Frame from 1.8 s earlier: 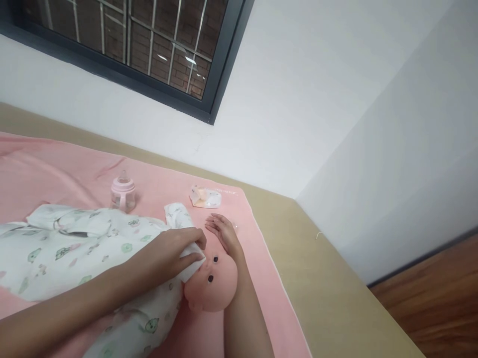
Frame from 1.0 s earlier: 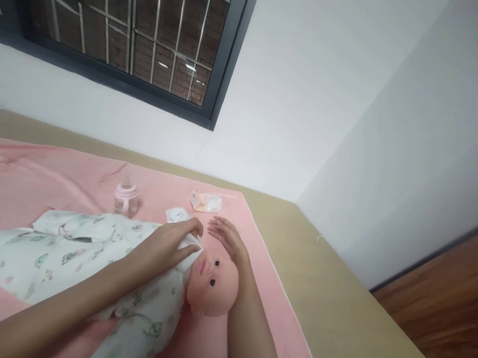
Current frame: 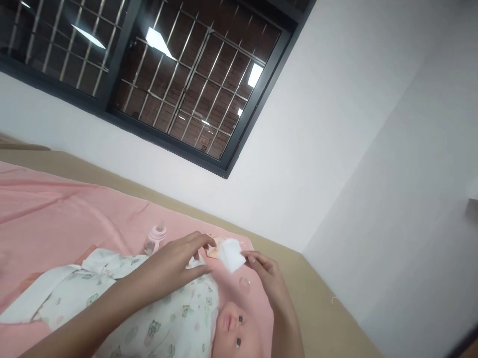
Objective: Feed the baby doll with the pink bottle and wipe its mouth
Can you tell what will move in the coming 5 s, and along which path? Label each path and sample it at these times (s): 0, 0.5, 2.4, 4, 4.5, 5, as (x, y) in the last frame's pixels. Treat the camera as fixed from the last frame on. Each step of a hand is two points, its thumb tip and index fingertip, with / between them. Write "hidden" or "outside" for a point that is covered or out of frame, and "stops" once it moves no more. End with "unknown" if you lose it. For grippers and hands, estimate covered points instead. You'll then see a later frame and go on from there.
pink baby bottle: (155, 240) (155, 240) (170, 228) (208, 278) (217, 275) (222, 275)
clear bottle cap: (245, 283) (245, 283) hidden hidden (257, 275) (266, 277)
folded white wipe: (232, 255) (240, 261) (214, 261) hidden hidden hidden
left hand: (210, 265)/(214, 249) (177, 226)/(173, 218) (177, 234)/(175, 216) (209, 297)/(222, 250) (207, 291)/(225, 248) (214, 291)/(226, 246)

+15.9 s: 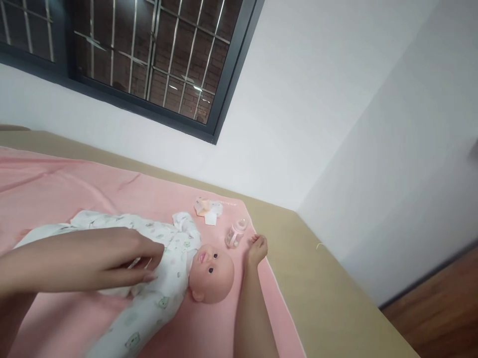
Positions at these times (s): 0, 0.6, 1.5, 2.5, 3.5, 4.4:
pink baby bottle: (235, 235) (233, 235) (236, 232) (187, 204) (145, 203) (142, 204)
clear bottle cap: (242, 225) (243, 224) (248, 221) (224, 205) (235, 237) hidden
left hand: (154, 268)/(130, 273) (174, 240)/(163, 244) (164, 237)/(162, 239) (182, 212)/(197, 189) (147, 205)/(144, 200) (228, 239)/(223, 235)
right hand: (262, 238)/(255, 238) (242, 219)/(248, 212) (239, 225)/(251, 213) (198, 210)/(225, 190) (231, 238)/(243, 228) (235, 231)/(243, 229)

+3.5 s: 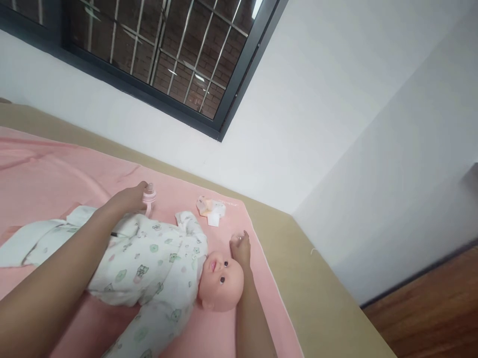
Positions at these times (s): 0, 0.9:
left hand: (150, 203)/(147, 197) (236, 246)/(230, 241)

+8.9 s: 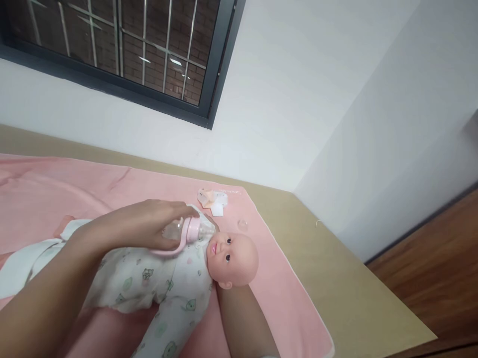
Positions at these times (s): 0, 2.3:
pink baby bottle: (183, 232) (144, 202)

